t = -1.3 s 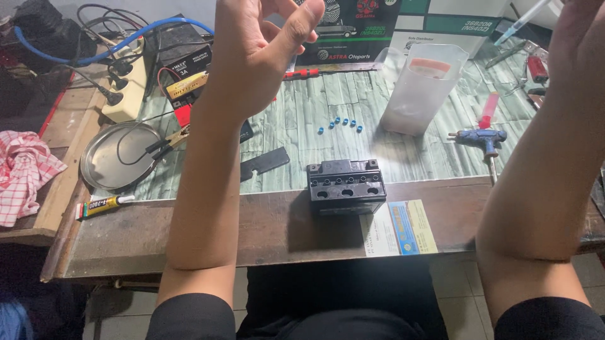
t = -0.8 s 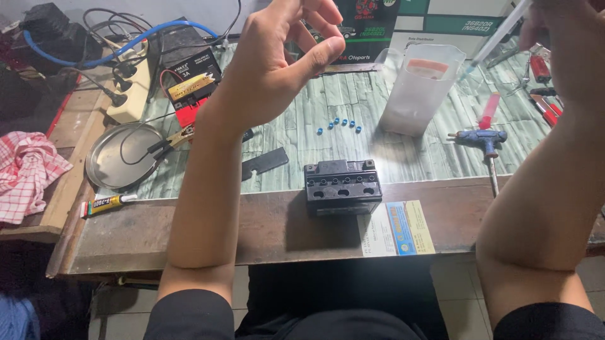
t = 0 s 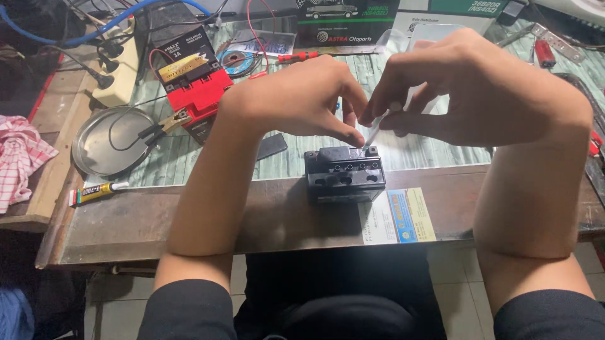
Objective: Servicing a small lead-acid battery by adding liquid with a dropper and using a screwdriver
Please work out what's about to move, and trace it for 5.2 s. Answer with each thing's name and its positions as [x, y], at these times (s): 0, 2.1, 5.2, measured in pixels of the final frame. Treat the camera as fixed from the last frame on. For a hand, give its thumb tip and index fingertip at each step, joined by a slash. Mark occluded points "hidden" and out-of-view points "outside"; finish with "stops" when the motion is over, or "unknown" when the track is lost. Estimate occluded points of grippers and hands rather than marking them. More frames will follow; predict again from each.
clear syringe with blue needle: [380, 124] [501, 51] [471, 76]
left hand: [363, 146]/[356, 135] [348, 197]/[321, 151] unknown
right hand: [383, 126]/[379, 120] outside/[510, 22] [484, 47]/[475, 57]

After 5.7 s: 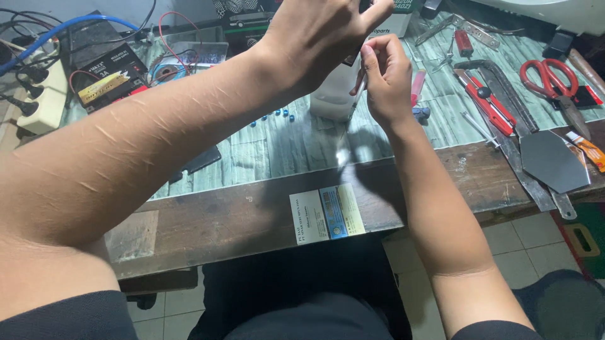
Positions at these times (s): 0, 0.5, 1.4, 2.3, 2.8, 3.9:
small black lead-acid battery: [359, 28] [326, 81] [266, 177] [282, 185] stops
clear syringe with blue needle: [360, 74] [360, 75] [395, 85] [325, 122] [325, 122] [317, 124]
right hand: [365, 44]/[365, 54] [363, 46]/[363, 53] [415, 36]/[409, 44] [344, 92]/[339, 76] [340, 94]/[338, 81] [317, 117]/[345, 84]

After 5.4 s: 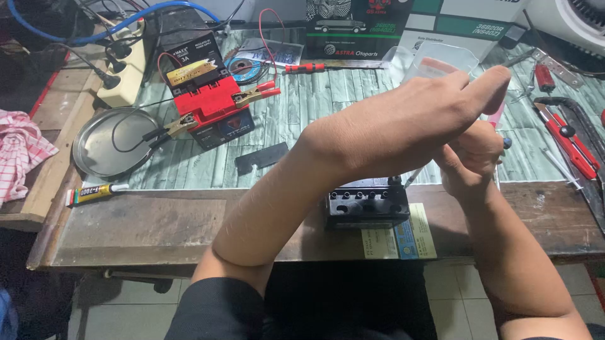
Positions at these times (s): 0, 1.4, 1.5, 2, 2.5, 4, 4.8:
clear syringe with blue needle: [422, 167] [419, 168] [419, 167] [409, 171] [418, 166] [418, 168] [417, 172]
left hand: [429, 133]/[474, 116] [418, 124]/[491, 94] [421, 121]/[494, 96] [454, 91]/[502, 71] [429, 128]/[437, 131] [434, 121]/[437, 124] [440, 114]/[449, 114]
right hand: [437, 144]/[432, 149] [436, 140]/[426, 146] [438, 139]/[427, 144] [418, 145]/[403, 159] [427, 151]/[410, 142] [428, 149]/[411, 157] [429, 149]/[411, 158]

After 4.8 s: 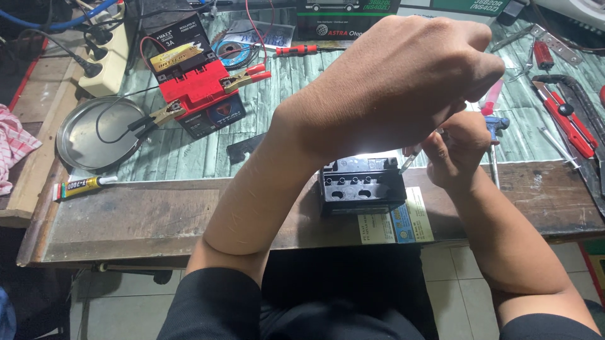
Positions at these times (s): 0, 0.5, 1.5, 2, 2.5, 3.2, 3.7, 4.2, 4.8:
clear syringe with blue needle: [415, 154] [415, 154] [411, 160] [406, 164] [464, 86] outside outside outside [432, 16]
left hand: [439, 91]/[449, 90] [444, 94]/[452, 90] [464, 63]/[460, 81] [456, 62]/[475, 69] [469, 68]/[493, 68] [406, 80]/outside [394, 114]/outside [387, 109]/outside [386, 102]/outside
right hand: [427, 130]/[409, 140] [429, 130]/[411, 142] [425, 132]/[422, 144] [425, 136]/[422, 141] [434, 137]/[441, 135] outside unknown

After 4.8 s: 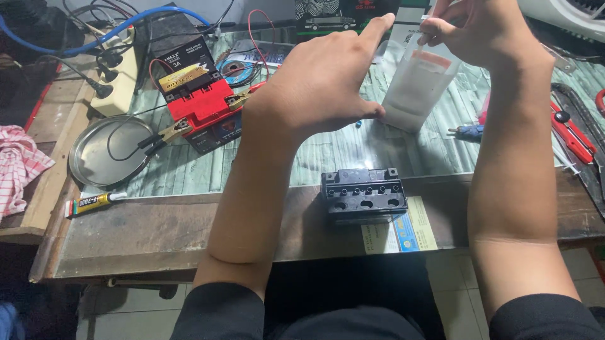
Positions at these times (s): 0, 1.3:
left hand: [383, 116]/[389, 17] [381, 115]/[372, 52]

